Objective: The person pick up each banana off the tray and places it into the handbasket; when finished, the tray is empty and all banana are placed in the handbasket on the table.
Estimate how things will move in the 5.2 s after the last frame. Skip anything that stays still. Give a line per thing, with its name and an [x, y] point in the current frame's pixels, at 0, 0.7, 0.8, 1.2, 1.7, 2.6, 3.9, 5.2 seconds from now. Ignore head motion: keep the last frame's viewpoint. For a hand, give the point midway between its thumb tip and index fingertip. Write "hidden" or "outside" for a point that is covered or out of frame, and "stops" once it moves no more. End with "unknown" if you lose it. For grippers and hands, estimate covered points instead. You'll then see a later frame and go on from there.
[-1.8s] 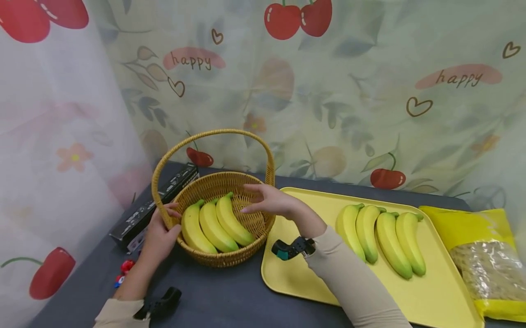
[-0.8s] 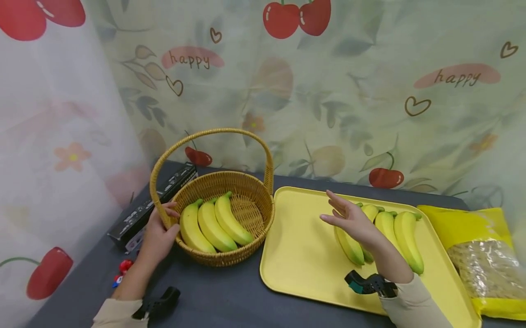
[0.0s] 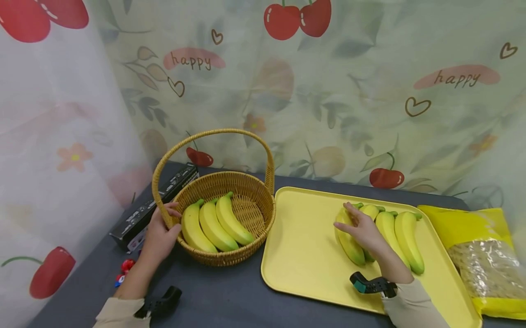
yellow banana: [345, 235] [340, 233] [340, 233] [339, 232] [333, 226] [274, 221] [194, 214] [187, 225]
right hand: [336, 210] [333, 217] [332, 217] [332, 217] [324, 216] [271, 223] [188, 204] [188, 211]

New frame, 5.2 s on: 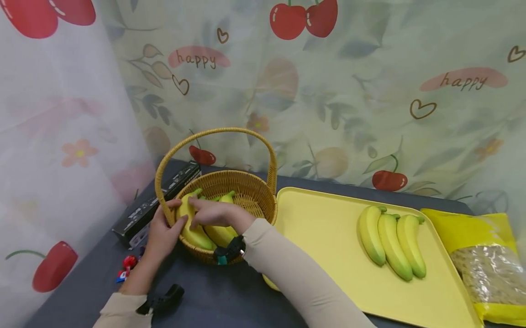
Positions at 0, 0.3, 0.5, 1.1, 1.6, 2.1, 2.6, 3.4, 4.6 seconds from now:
right hand: [191, 209] [192, 209] [200, 206] [272, 201] [322, 208] [356, 207] [367, 207] [356, 215] [350, 218]

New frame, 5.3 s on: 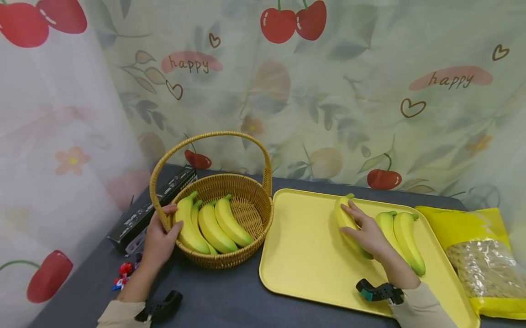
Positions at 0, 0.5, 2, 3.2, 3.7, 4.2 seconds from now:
yellow banana: [347, 226] [326, 226] [241, 214] [205, 223] stops
right hand: [338, 213] [317, 217] [237, 210] [201, 209] stops

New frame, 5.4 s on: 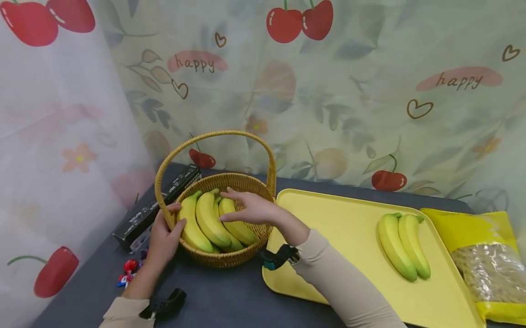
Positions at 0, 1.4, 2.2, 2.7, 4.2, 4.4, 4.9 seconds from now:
yellow banana: [393, 247] [393, 247] [393, 247] [388, 245] [379, 242] stops
right hand: [223, 203] [369, 209] [391, 214] [379, 223] [367, 229] stops

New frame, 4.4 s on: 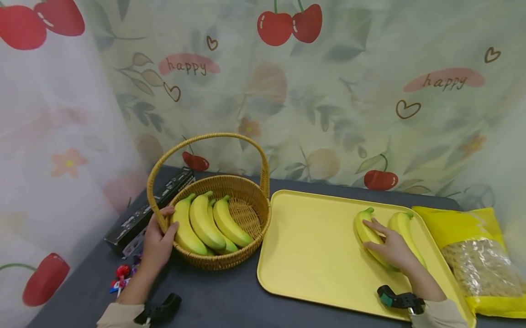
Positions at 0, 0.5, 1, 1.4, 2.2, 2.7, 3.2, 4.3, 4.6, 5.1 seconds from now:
yellow banana: [369, 240] [366, 237] [352, 229] [339, 227] [284, 219] [251, 205] [227, 207] [222, 222] stops
right hand: [359, 229] [356, 228] [345, 226] [331, 227] [283, 224] [250, 208] [225, 204] [216, 211] [216, 211] [219, 207]

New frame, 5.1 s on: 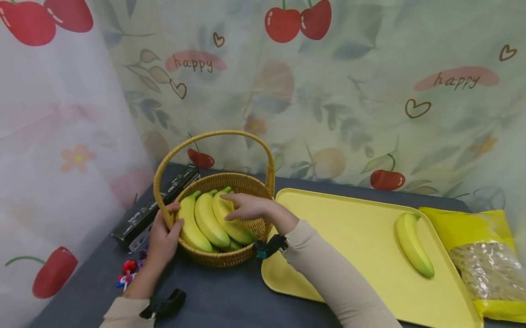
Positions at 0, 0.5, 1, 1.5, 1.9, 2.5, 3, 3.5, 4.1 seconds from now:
right hand: [224, 205] [246, 207] [277, 218] [318, 222] [358, 216] [393, 216] [399, 224] stops

